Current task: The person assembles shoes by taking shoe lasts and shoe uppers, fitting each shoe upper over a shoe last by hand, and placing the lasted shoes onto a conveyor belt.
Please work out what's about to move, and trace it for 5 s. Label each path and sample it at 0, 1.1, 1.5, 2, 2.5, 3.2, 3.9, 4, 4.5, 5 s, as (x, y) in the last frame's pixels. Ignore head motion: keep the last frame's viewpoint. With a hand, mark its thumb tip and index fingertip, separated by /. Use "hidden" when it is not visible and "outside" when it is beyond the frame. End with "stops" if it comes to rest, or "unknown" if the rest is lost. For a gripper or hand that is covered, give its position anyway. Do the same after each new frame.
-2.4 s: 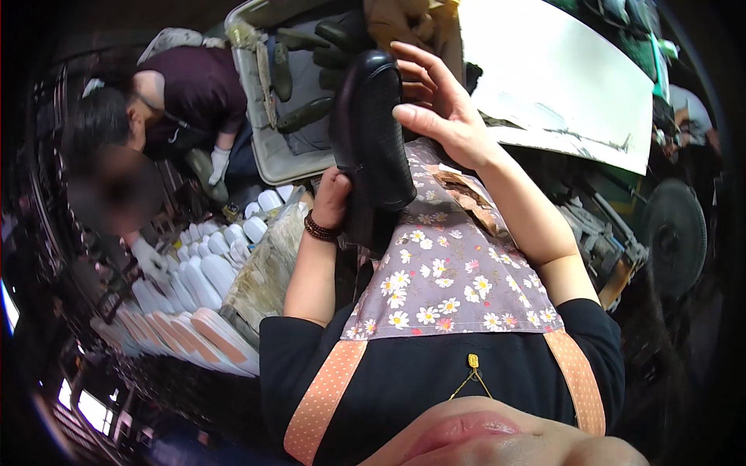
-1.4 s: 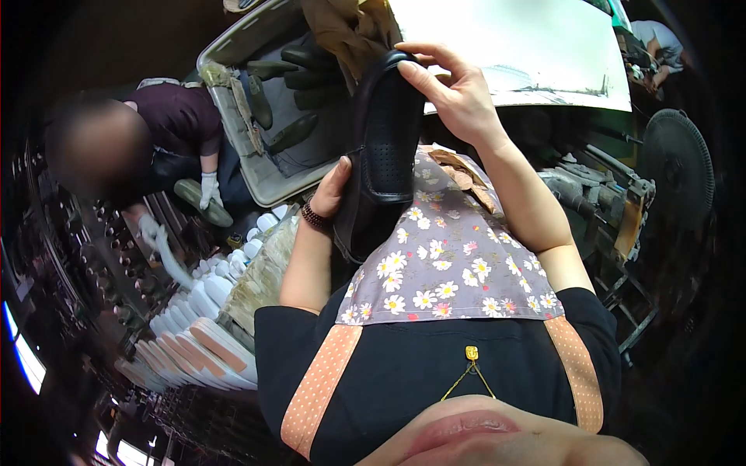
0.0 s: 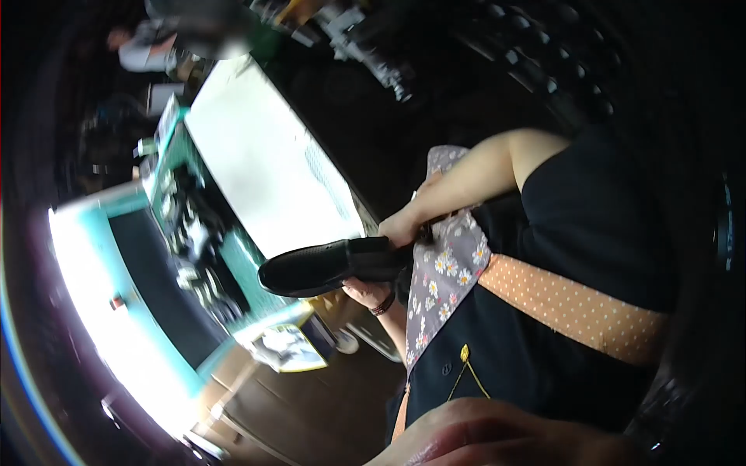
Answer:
black leather shoe: hidden hidden hidden hidden (197, 310) (197, 310) (229, 286) (234, 282) (263, 261) (302, 186)
left hand: (340, 257)/(344, 247) (462, 230)/(454, 236) (467, 219)/(462, 229) (449, 210)/(450, 212) (393, 249)/(396, 248) (335, 258)/(351, 257) (341, 253)/(348, 256) (341, 253)/(348, 256) (336, 256)/(349, 257) (343, 260)/(353, 260)
right hand: (390, 254)/(388, 249) (483, 51)/(482, 53) (467, 89)/(468, 84) (454, 128)/(451, 120) (386, 124)/(380, 119) (183, 263)/(181, 265) (195, 302)/(193, 300) (196, 303)/(194, 300) (221, 277)/(219, 276) (248, 243)/(238, 240)

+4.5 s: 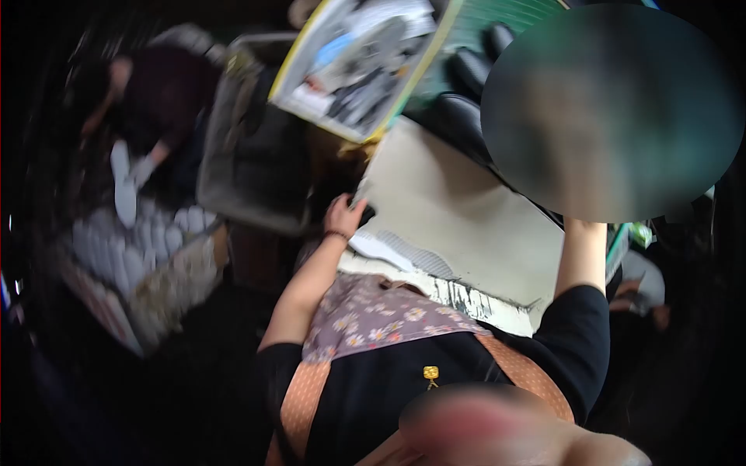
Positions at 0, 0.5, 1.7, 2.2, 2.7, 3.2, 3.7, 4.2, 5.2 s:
black leather shoe: (464, 123) (439, 236) stops
black leather shoe: hidden (505, 172) (486, 192) (426, 228) (392, 245) (398, 253) (392, 255) (398, 259) (398, 392)
green shoe last: hidden hidden hidden (449, 234) (408, 261) (399, 269) (406, 267) (411, 272) hidden
left hand: (365, 200)/(350, 197) (353, 205)/(345, 194) (308, 233)/(310, 231) (195, 181)/(198, 188) (319, 251)/(327, 242) (272, 190)/(280, 191) (187, 192)/(197, 185) (267, 224)/(267, 223) (368, 406)/(409, 387)
right hand: (525, 92)/(528, 80) (492, 162)/(509, 155) (469, 179)/(496, 188) (423, 250)/(432, 246) (373, 279)/(407, 267) (368, 285)/(401, 275) (370, 284)/(407, 268) (376, 283)/(413, 272) (386, 395)/(403, 380)

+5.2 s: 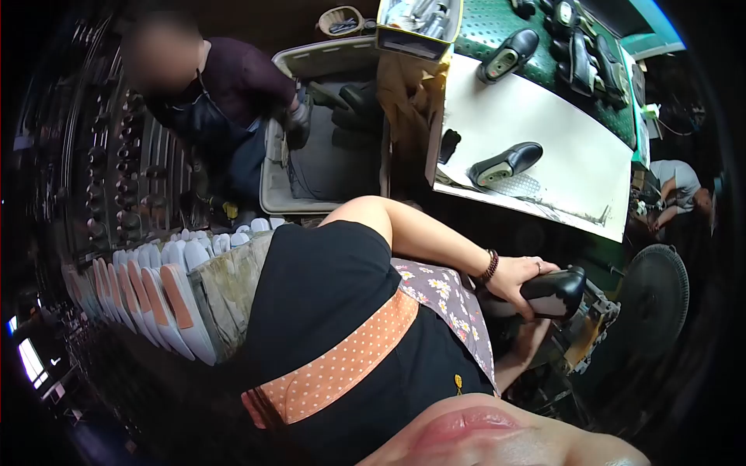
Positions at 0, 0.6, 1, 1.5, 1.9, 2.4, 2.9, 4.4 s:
black leather shoe: (545, 294) (519, 336) (518, 325) (528, 327) (533, 314) (524, 311) (498, 312) hidden
green shoe last: hidden hidden hidden hidden hidden hidden (535, 300) (370, 185)
left hand: (525, 315)/(558, 271) (558, 344)/(558, 324) (557, 336)/(558, 315) (560, 335)/(557, 314) (564, 317)/(555, 315) (556, 310)/(562, 303) (508, 298)/(497, 312) (366, 180)/(365, 178)
right hand: (532, 311)/(540, 293) (533, 336)/(530, 323) (533, 330)/(529, 318) (537, 330)/(536, 323) (545, 316)/(541, 306) (544, 313)/(541, 308) (492, 323)/(504, 328) (621, 360)/(623, 362)

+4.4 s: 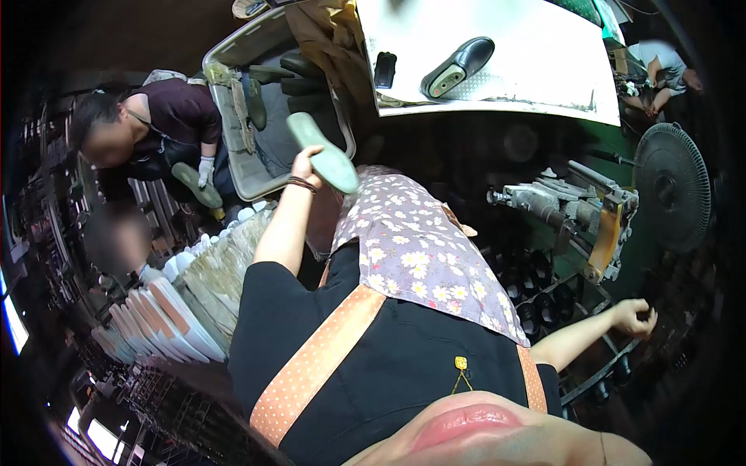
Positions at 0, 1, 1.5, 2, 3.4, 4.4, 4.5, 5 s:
black leather shoe: hidden outside (561, 200) (548, 258) (502, 289) (593, 401) (611, 390) hidden
green shoe last: hidden outside (559, 164) hidden (548, 244) (566, 246) (566, 250) (573, 278)
left hand: (319, 149)/(319, 146) outside (562, 173)/(598, 157) (584, 261)/(581, 251) (502, 277)/(494, 285) (570, 234)/(562, 239) (570, 239)/(565, 242) (577, 284)/(592, 263)
right hand: (651, 306)/(653, 309) (514, 233)/(516, 229) (578, 238)/(559, 201) (568, 266)/(564, 256) (497, 291)/(491, 304) (597, 404)/(589, 418) (611, 391)/(609, 405) (619, 372)/(616, 388)

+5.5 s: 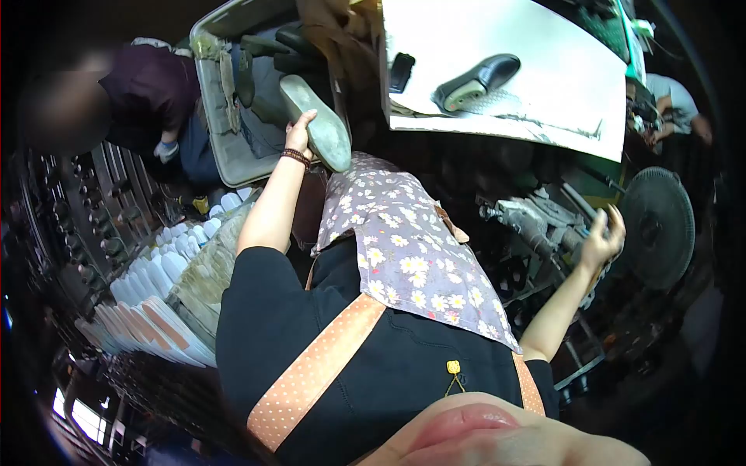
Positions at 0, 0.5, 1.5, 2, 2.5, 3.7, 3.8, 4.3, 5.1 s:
black leather shoe: (483, 79) (489, 90) (483, 171) (520, 273) (533, 305) (525, 298) (520, 300) (478, 300) (475, 254)
green shoe last: (464, 94) (472, 107) hidden hidden hidden hidden hidden (545, 301) (545, 301)
left hand: (314, 113)/(312, 111) (320, 132)/(311, 125) (461, 186)/(521, 145) (574, 265)/(566, 242) (577, 312)/(568, 290) (549, 309)/(565, 274) (539, 310)/(559, 273) (501, 270)/(495, 288) (468, 235)/(473, 249)
right hand: (603, 212)/(612, 208) (464, 98)/(473, 106) (543, 190)/(524, 171) (536, 275)/(526, 248) (549, 310)/(544, 287) (538, 304)/(533, 284) (529, 304)/(524, 287) (466, 314)/(487, 295) (462, 302)/(467, 295)

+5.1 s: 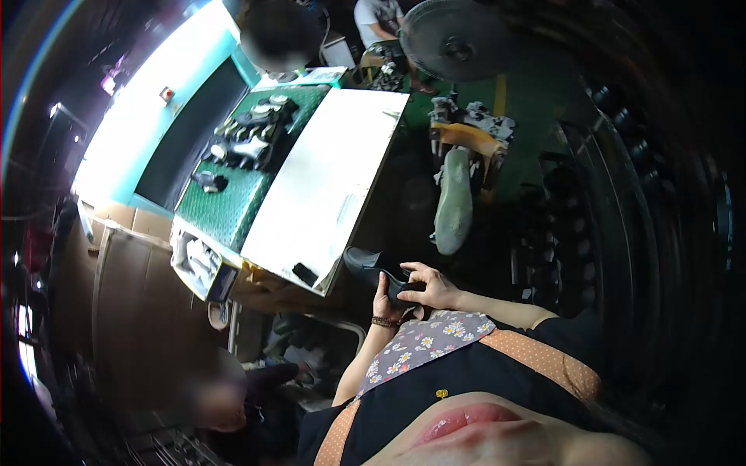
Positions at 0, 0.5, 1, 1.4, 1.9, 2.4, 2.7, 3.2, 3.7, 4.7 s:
black leather shoe: (380, 275) (395, 202) (418, 99) (388, 104) (390, 117) (379, 130) (381, 137) (382, 151) (396, 156) (663, 292)
left hand: (379, 274)/(400, 271) (389, 268)/(391, 252) (369, 319)/(370, 312) (361, 325)/(362, 318) (364, 323)/(365, 317) (360, 325)/(360, 319) (359, 325)/(360, 319) (360, 326)/(361, 321) (361, 324)/(363, 320) (435, 193)/(452, 204)
right hand: (404, 298)/(415, 290) (429, 219)/(442, 224) (436, 94)/(443, 90) (410, 102)/(419, 95) (408, 111)/(418, 108) (397, 124)/(406, 117) (397, 130)/(407, 123) (399, 140)/(408, 141) (415, 147)/(419, 149) (656, 299)/(661, 304)

